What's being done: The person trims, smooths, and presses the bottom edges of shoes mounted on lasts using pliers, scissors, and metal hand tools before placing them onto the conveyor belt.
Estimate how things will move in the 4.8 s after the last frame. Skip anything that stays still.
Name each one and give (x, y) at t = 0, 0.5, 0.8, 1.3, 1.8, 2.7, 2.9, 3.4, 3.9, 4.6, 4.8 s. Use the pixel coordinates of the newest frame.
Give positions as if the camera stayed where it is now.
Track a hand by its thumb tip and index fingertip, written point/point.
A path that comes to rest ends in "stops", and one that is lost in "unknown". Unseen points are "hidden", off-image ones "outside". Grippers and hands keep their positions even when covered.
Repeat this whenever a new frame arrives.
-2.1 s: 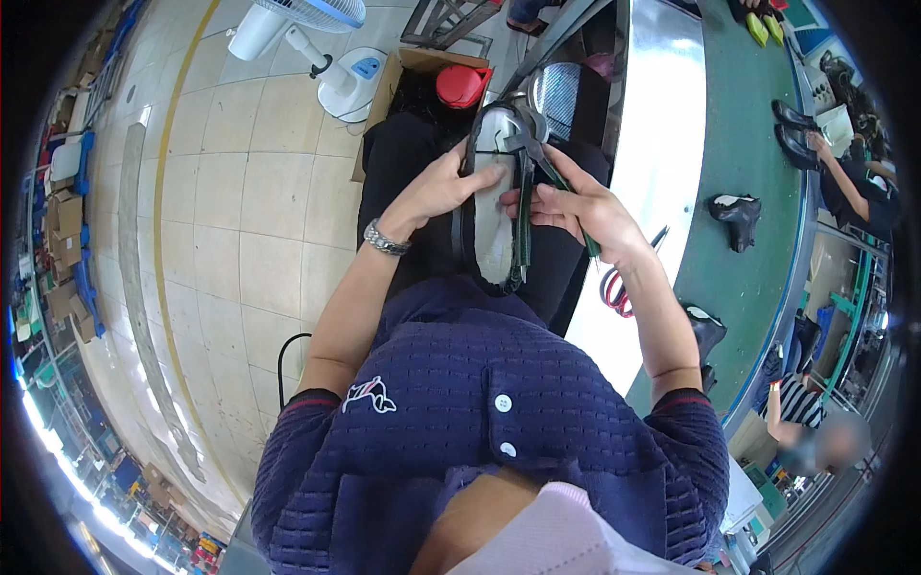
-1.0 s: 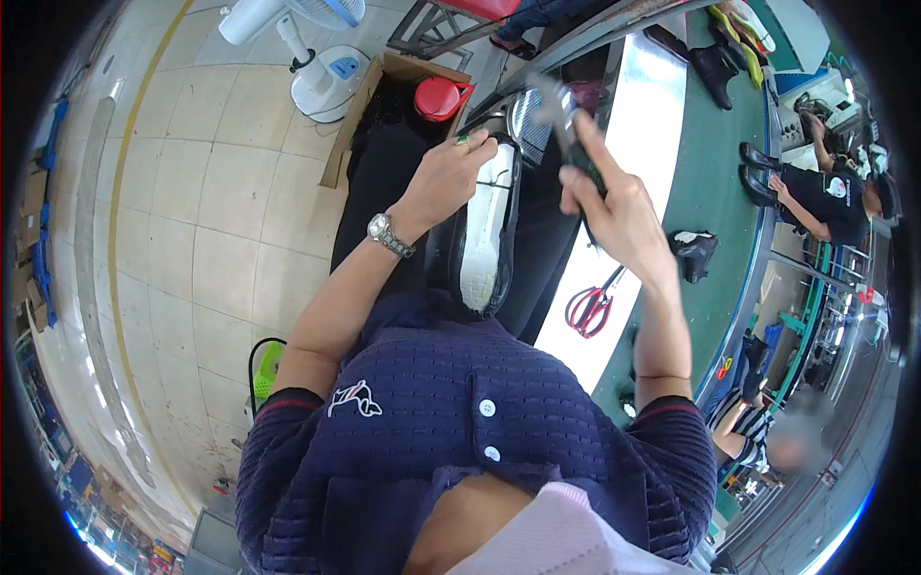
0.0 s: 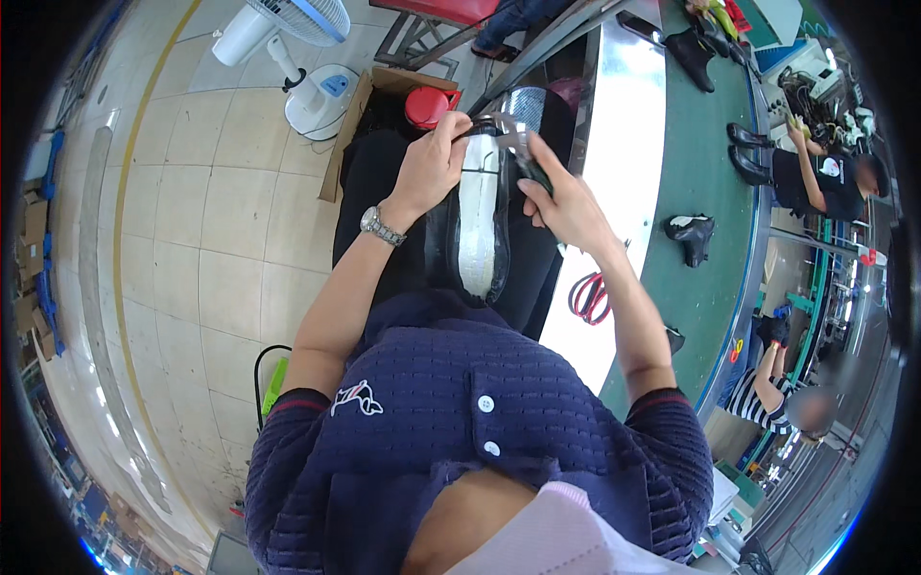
green-handled lasting pliers: (527, 161) (606, 208) (603, 211) (603, 211) (603, 211) (603, 211) (606, 200) (558, 188) (508, 204) (498, 139) (495, 114)
red-handled scissors: (594, 287) (594, 287) (601, 283) (590, 263) (521, 246) (604, 284) stops
left hand: (462, 140)/(464, 124) (503, 128)/(505, 136) (496, 137)/(499, 137) (479, 206)/(450, 158) (473, 198)/(452, 165) (426, 44)/outside (402, 66)/(400, 58) (454, 193)/(430, 211) (453, 202)/(454, 196) (471, 174)/(474, 155) (472, 175)/(474, 153)
right hand: (526, 188)/(530, 138) (594, 221)/(616, 203) (591, 296)/(611, 294) (599, 297)/(558, 285) (513, 264)/(503, 299) (605, 226)/(623, 223) (593, 193)/(616, 196) (564, 209)/(558, 163) (515, 230)/(490, 187) (506, 155)/(471, 118) (508, 144)/(485, 87)

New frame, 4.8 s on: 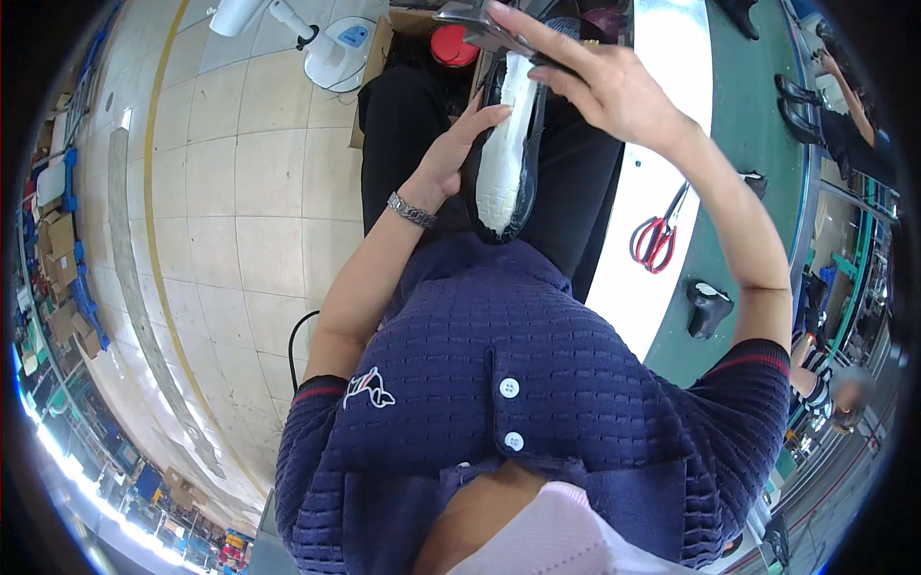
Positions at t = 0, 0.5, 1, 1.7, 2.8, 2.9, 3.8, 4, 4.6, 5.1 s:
black ankle boot on a last: (507, 144) (501, 145) (505, 151) (552, 123) (578, 103) (579, 101) (581, 96) (582, 92) (584, 89) (576, 87)
green-handled lasting pliers: (518, 43) (526, 101) (500, 108) (613, 158) (635, 138) (635, 138) (649, 88) (626, 93) (598, 88) (588, 79)
left hand: (507, 113)/(509, 90) (508, 128)/(497, 97) (487, 144)/(487, 126) (567, 200)/(565, 167) (564, 120)/(584, 78) (565, 121)/(584, 79) (577, 113)/(583, 81) (579, 114)/(583, 86) (564, 104)/(566, 70) (552, 114)/(527, 40)
right hand: (542, 78)/(505, 17) (542, 118)/(493, 88) (551, 136)/(482, 98) (613, 189)/(609, 130) (619, 153)/(627, 117) (622, 152)/(629, 116) (632, 113)/(645, 67) (628, 119)/(633, 66) (608, 114)/(612, 58) (589, 105)/(600, 47)

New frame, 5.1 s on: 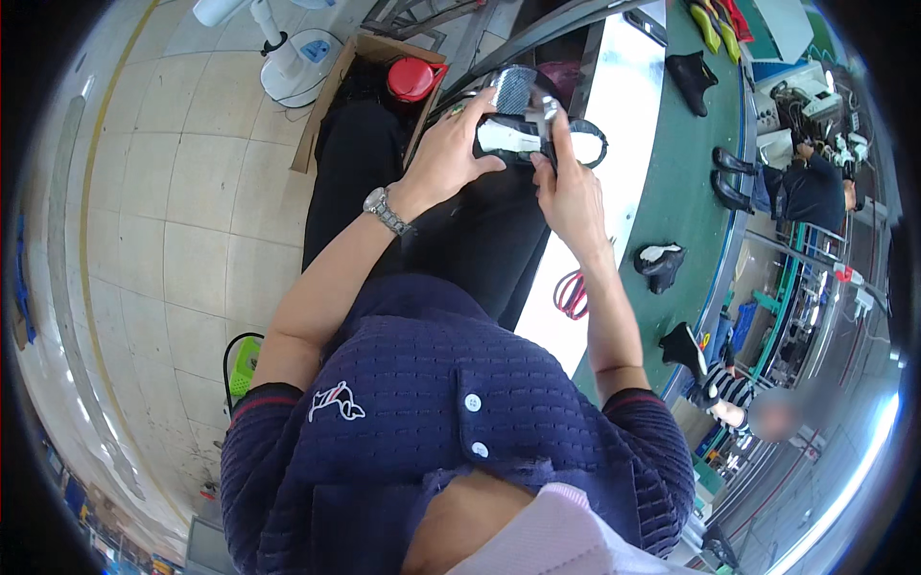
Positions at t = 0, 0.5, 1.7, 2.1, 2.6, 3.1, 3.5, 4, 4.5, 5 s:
black ankle boot on a last: (530, 141) (515, 159) (442, 154) (415, 132) (564, 181) (667, 224) stops
green-handled lasting pliers: (550, 141) (583, 160) (582, 220) stops
black ankle boot on a last: (692, 81) (692, 81) (692, 81) (692, 81) (692, 81) (692, 81) (711, 94) (708, 104) (749, 202) (559, 209)
left hand: (502, 164)/(497, 90) (488, 168)/(445, 83) (433, 224)/(431, 110) (427, 225)/(428, 160) (496, 186)/(495, 127) (502, 227)/(522, 186) (494, 237)/(531, 210) (500, 234)/(533, 210) (538, 233)/(561, 157) (472, 265)/(507, 151)
right hand: (540, 161)/(563, 108) (577, 177)/(590, 137) (442, 234)/(500, 168) (463, 241)/(515, 161) (589, 219)/(619, 209) (642, 179)/(646, 171) (665, 75)/(680, 76) (672, 82)/(674, 85) (733, 173)/(716, 172) (607, 171)/(600, 158)

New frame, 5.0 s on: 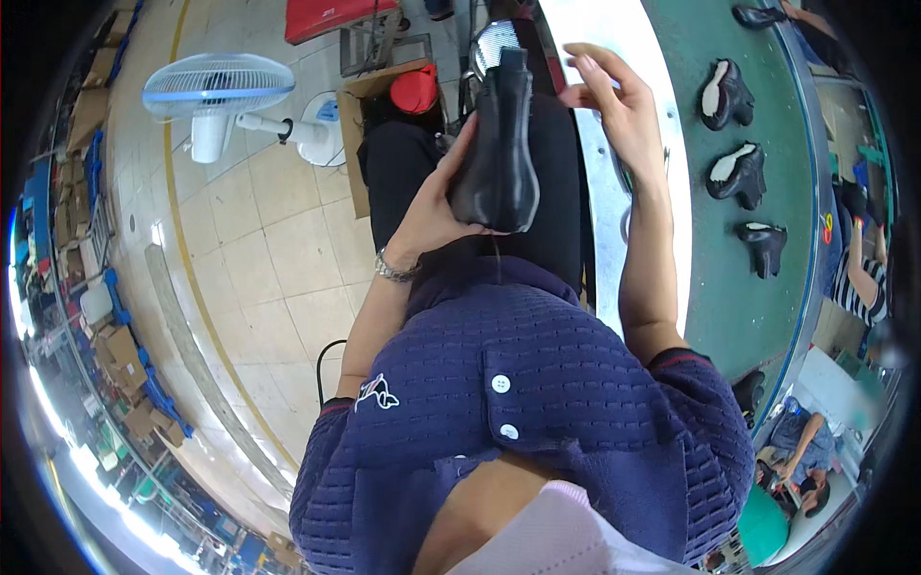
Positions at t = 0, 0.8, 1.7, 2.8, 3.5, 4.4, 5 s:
green-handled lasting pliers: (625, 194) (587, 121) (502, 151) (475, 97) (627, 100) (483, 112) (624, 96)
black ankle boot on a last: (497, 151) (444, 194) (422, 194) (432, 189) (447, 185) (446, 192) (434, 190)
left hand: (503, 238)/(471, 118) (463, 154)/(457, 143) (431, 121)/(433, 107) (427, 126)/(417, 109) (435, 103)/(450, 99) (445, 147)/(438, 115) (419, 191)/(419, 180)
right hand: (577, 73)/(568, 64) (587, 127)/(591, 102) (498, 162)/(490, 122) (501, 119)/(471, 69) (621, 83)/(628, 77) (494, 120)/(463, 89) (629, 119)/(640, 92)

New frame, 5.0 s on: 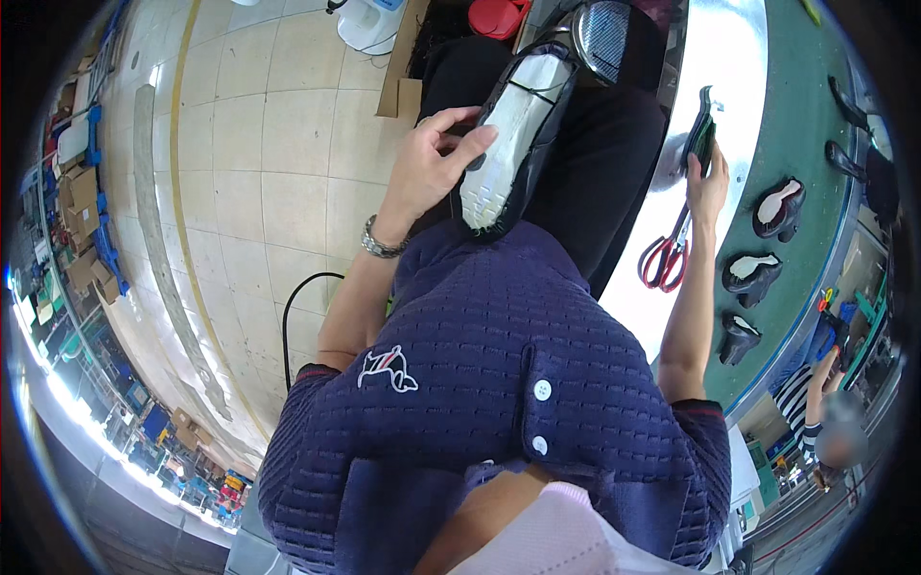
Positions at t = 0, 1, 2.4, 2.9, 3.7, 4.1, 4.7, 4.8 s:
green-handled lasting pliers: (699, 137) (692, 118) stops
red-handled scissors: (669, 252) (654, 281) (621, 234) (602, 238) (577, 237) (582, 243) (583, 226) (584, 223)
black ankle boot on a last: (512, 141) (522, 135) (525, 134) (536, 134) (543, 129) (545, 136) (575, 141) (574, 140)
left hand: (486, 129)/(483, 114) (518, 177)/(494, 127) outside (514, 123)/(482, 129) (499, 174)/(499, 119) (510, 147)/(503, 140) (557, 138)/(554, 128) (557, 139)/(548, 123)
right hand: (693, 158)/(716, 143) (657, 286)/(627, 289) (609, 235)/(593, 238) (576, 265)/(601, 250) (554, 283)/(607, 241) (564, 284)/(608, 247) (553, 262)/(604, 229) (553, 260)/(605, 229)

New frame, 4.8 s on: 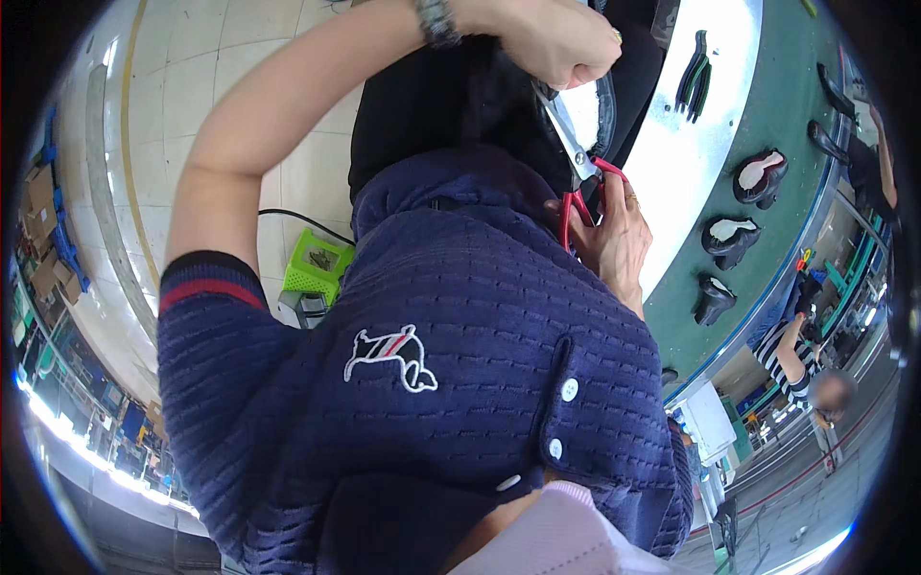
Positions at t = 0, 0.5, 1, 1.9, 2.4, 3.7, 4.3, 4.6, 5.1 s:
green-handled lasting pliers: (694, 76) (694, 76) (694, 76) (694, 76) (694, 76) (694, 76) (703, 57) (745, 88) (720, 58)
red-handled scissors: (583, 167) (576, 169) (582, 157) (588, 130) (590, 128) (700, 171) (765, 169) stops
black ankle boot on a last: (573, 83) (581, 87) (585, 84) (591, 78) (590, 78) (548, 60) (540, 71) outside (575, 9)
left hand: (567, 75)/(556, 59) (562, 64)/(560, 55) (565, 64)/(562, 60) (576, 65)/(574, 62) (574, 65)/(568, 55) outside (590, 51)/(607, 49) outside (597, 45)/outside
right hand: (549, 205)/(602, 176) (554, 196)/(602, 191) (559, 192)/(611, 186) (564, 177)/(619, 168) (561, 174)/(617, 179) (667, 196)/(681, 204) (667, 56)/(692, 59) (703, 77)/(696, 73) (654, 54)/(655, 22)

